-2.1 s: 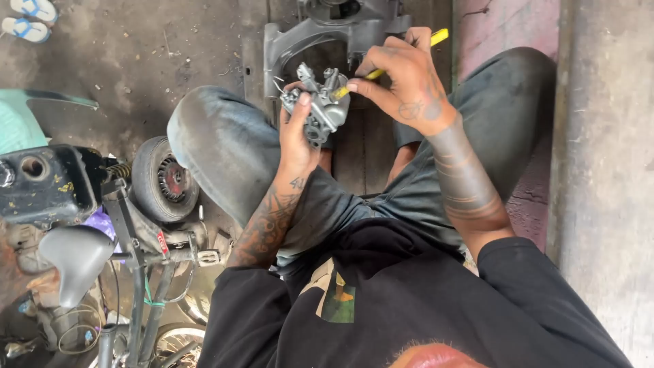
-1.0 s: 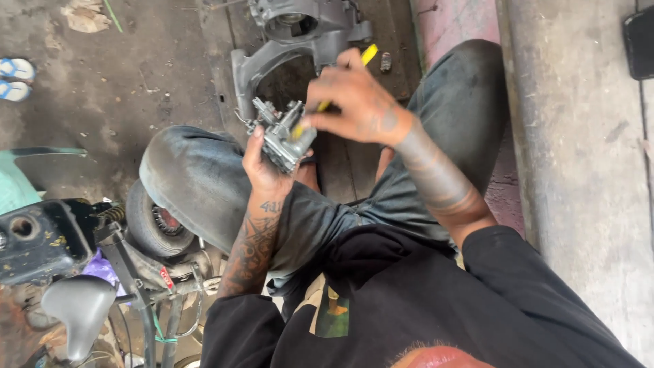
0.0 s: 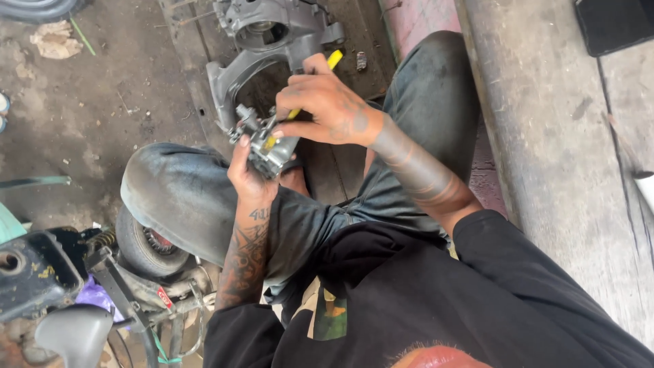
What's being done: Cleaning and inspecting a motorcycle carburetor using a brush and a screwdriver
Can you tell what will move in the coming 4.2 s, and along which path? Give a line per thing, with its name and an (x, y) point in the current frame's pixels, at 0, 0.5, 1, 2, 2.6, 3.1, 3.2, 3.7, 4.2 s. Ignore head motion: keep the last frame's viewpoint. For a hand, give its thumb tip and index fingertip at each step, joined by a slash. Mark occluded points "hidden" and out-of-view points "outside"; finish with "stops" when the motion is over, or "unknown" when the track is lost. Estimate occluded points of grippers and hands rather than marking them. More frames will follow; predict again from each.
silver metal carburetor: (265, 144) (274, 145) (281, 141) (264, 144) (253, 139) (249, 138) (248, 139) (248, 134) (253, 135)
yellow-handled brush: (300, 105) (313, 81) (298, 92) (315, 88) (313, 97) (311, 88) (309, 93) (309, 97) (303, 96)
left hand: (244, 139)/(256, 118) (258, 147)/(261, 122) (275, 151)/(267, 116) (283, 159)/(257, 130) (277, 149)/(242, 131) (273, 148)/(238, 131) (273, 150)/(237, 134) (273, 144)/(242, 134) (279, 146)/(236, 130)
right hand: (274, 137)/(291, 122) (294, 97)/(303, 86) (267, 116)/(281, 110) (292, 98)/(303, 97) (288, 119)/(297, 108) (283, 105)/(298, 98) (281, 113)/(297, 104) (282, 114)/(296, 107) (275, 119)/(290, 110)

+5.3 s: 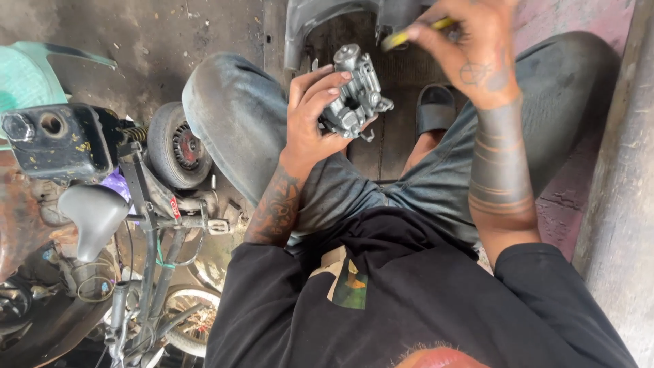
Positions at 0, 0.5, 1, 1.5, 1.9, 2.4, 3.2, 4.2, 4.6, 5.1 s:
silver metal carburetor: (355, 92) (356, 98) (324, 86) (318, 77) (329, 84) (338, 83) (371, 85) (379, 69) (303, 54) (260, 52)
yellow-handled brush: (441, 24) (417, 49) (408, 61) (421, 38) (403, 53) (485, 8) outside (457, 29) (385, 40) (368, 72)
left hand: (370, 111)/(337, 91) (366, 118)/(340, 100) (358, 117)/(296, 80) (328, 91)/(297, 57) (326, 85)/(318, 63) (343, 101)/(325, 63) (381, 115)/(359, 62) (377, 95)/(366, 39) (292, 60)/(289, 31) (248, 65)/(244, 41)
right hand: (409, 32)/(422, 23) (387, 70)/(399, 65) (380, 77)/(391, 68) (379, 46)/(390, 44) (360, 70)/(373, 68) (466, 7)/outside outside/(527, 0) (420, 50)/(429, 39) (399, 50)/(403, 37) (376, 84)/(375, 73)

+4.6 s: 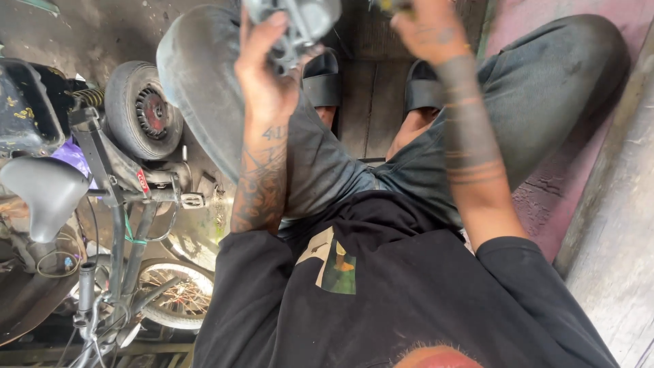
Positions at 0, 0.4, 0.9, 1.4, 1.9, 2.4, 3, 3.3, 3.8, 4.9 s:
silver metal carburetor: (294, 22) (239, 15) (242, 15) (297, 31) (342, 46) (343, 55) (343, 55) (343, 56) (345, 58) (354, 63)
yellow-handled brush: (386, 5) (358, 38) (392, 72) stops
dark-handled screwdriver: hidden (331, 42) (333, 35) (357, 25) outside (430, 4) (426, 7) (426, 5) (430, 6) (442, 7)
left hand: (281, 30)/outside (224, 32)/outside (240, 43)/(225, 0) (297, 52)/(278, 2) (337, 70)/(337, 18) (337, 71)/(336, 19) (337, 74)/(334, 19) (337, 74)/(336, 21) (338, 77)/(334, 20) (355, 92)/(347, 30)
right hand: (399, 18)/(404, 1) (365, 52)/(366, 39) (336, 43)/(344, 39) outside outside outside outside outside outside outside

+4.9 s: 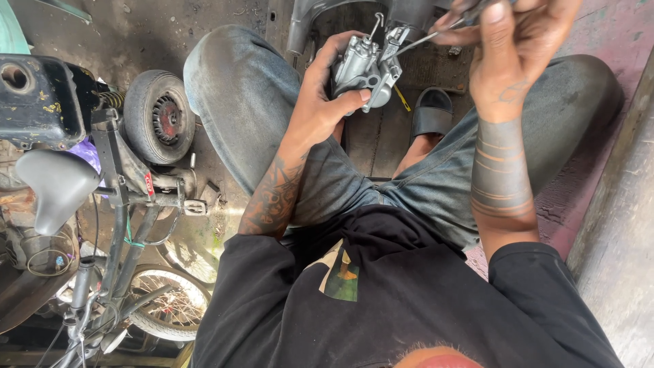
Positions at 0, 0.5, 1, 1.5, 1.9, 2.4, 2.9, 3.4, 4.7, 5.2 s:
silver metal carburetor: (368, 71) (357, 65) (351, 65) (357, 65) (341, 59) (348, 62) (353, 65) (359, 71) (358, 69) (356, 64)
dark-handled screwdriver: (456, 24) (459, 69) (426, 100) (422, 100) (436, 120) (403, 115) (411, 103) (441, 75) (472, 69) (420, 86)
left hand: (366, 98)/(364, 39) (365, 97)/(350, 36) (358, 103)/(350, 44) (362, 103)/(353, 45) (349, 98)/(331, 36) (355, 102)/(343, 42) (356, 100)/(343, 40) (358, 105)/(352, 42) (356, 101)/(351, 40) (360, 96)/(350, 35)
right hand: (490, 6)/outside (460, 77)/(513, 56) (424, 116)/(455, 94) (415, 117)/(447, 101) (437, 157)/(473, 136) (399, 128)/(422, 127) (406, 120)/(437, 106) (439, 89)/(492, 66) (471, 80)/(532, 71) (416, 101)/(444, 99)

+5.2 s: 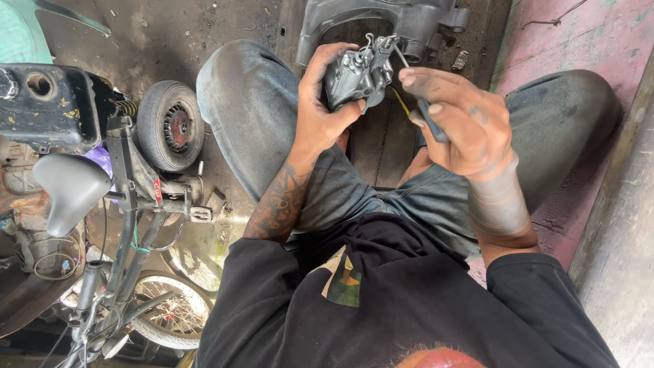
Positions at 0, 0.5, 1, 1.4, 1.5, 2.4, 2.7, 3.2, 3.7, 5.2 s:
silver metal carburetor: (360, 76) (361, 80) (357, 77) (355, 77) (355, 77) (347, 67) (340, 64) (349, 69) (360, 83) (368, 112)
dark-handled screwdriver: (420, 97) (467, 84) (465, 74) (454, 78) (457, 77) (428, 80) (420, 70) (471, 32) (460, 34) (461, 72)
left hand: (363, 106)/(355, 49) (363, 112)/(357, 55) (354, 109)/(346, 50) (352, 108)/(346, 49) (353, 108)/(346, 49) (352, 98)/(332, 41) (350, 90)/(326, 40) (327, 88)/(336, 39) (328, 97)/(352, 47) (343, 135)/(363, 69)
right hand: (416, 112)/(442, 110) (470, 97)/(528, 71) (466, 88)/(520, 74) (457, 89)/(510, 79) (458, 91)/(512, 79) (417, 99)/(467, 89) (414, 79)/(457, 71) (497, 21)/outside (472, 29)/(513, 18) (475, 68)/(510, 43)

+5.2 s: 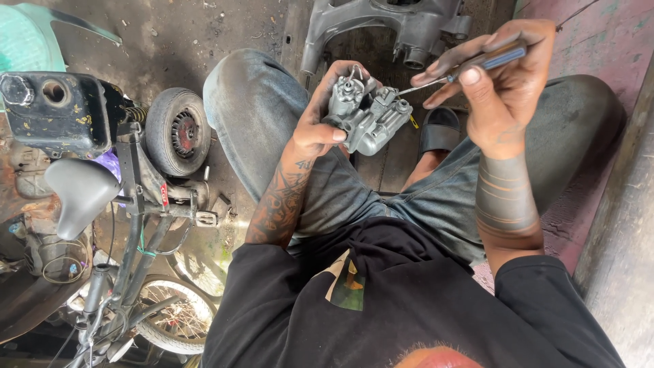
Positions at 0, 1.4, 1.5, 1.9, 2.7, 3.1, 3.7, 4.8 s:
silver metal carburetor: (368, 114) (367, 88) (368, 89) (380, 91) (387, 90) (385, 94) (386, 96) (398, 86)
dark-handled screwdriver: (458, 75) (458, 93) (444, 105) (445, 123) (450, 121) (449, 123) (454, 113) hidden
left hand: (344, 137)/(363, 72) (375, 117)/(351, 111) (371, 117)/(347, 125) (373, 121)/(355, 127) (379, 116)/(366, 126) (375, 116)/(364, 131) (378, 126)/(357, 132) (390, 110)/(349, 48)
right hand: (470, 71)/(504, 47) (466, 101)/(515, 81) (437, 115)/(482, 96) (436, 136)/(474, 125) (431, 130)/(472, 129) (430, 129)/(471, 124) (437, 124)/(473, 133) (425, 89)/(407, 46)

